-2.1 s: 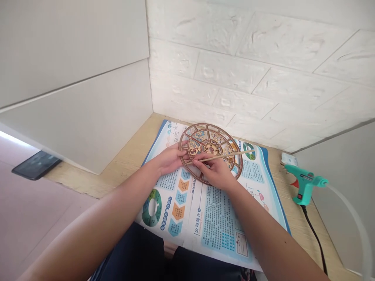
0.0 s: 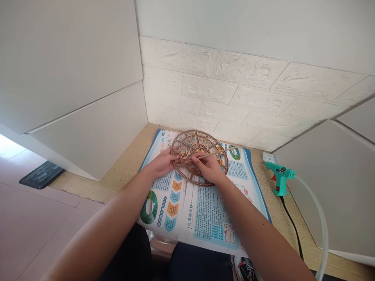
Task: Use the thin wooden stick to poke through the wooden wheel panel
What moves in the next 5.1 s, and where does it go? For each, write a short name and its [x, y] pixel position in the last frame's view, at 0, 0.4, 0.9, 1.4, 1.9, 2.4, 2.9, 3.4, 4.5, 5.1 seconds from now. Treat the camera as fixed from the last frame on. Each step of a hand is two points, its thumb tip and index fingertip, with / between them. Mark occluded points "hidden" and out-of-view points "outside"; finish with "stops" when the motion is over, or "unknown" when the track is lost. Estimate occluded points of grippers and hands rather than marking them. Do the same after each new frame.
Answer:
round wooden wheel panel: [199, 158] [199, 158] [199, 158] [194, 154] [192, 150] [191, 149] [191, 150] [189, 152] stops
thin wooden stick: [210, 155] [206, 157] [207, 152] [219, 150] [219, 149] [219, 151] [224, 147] [217, 148] [211, 153] [208, 153]
left hand: [183, 157]/[184, 147] [182, 158]/[185, 148] [180, 158]/[184, 147] [171, 144]/[174, 147] [175, 156]/[180, 139] [177, 155]/[191, 153] [178, 159]/[194, 154] [177, 160]/[191, 155] [176, 154]/[188, 154] [175, 154]/[187, 156]
right hand: [192, 156]/[189, 161] [188, 160]/[185, 163] [202, 150]/[197, 155] [206, 149]/[204, 155] [203, 153]/[201, 158] [202, 150]/[197, 155] [203, 147]/[199, 155] [195, 150]/[196, 160] [189, 160]/[191, 166] [186, 161]/[188, 167]

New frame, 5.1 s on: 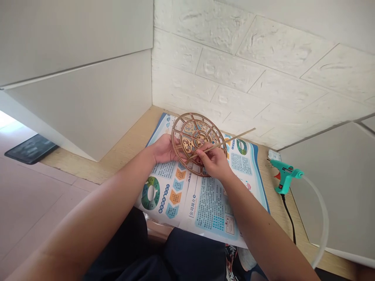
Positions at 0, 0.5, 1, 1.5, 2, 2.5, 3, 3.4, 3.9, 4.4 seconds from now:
round wooden wheel panel: [199, 144] [199, 141] [198, 141] [199, 138] [201, 137] [199, 140] stops
thin wooden stick: [221, 144] [225, 141] [221, 145] [218, 148] [215, 149] [219, 143] [218, 144] [219, 143] [224, 141] [226, 141]
right hand: [196, 150]/[196, 157] [203, 147]/[200, 154] [196, 153]/[195, 159] [191, 159]/[192, 163] [190, 159]/[191, 163] [199, 150]/[197, 157] [196, 153]/[196, 160] [197, 152]/[197, 158] [214, 138]/[212, 144] [214, 137]/[211, 144]

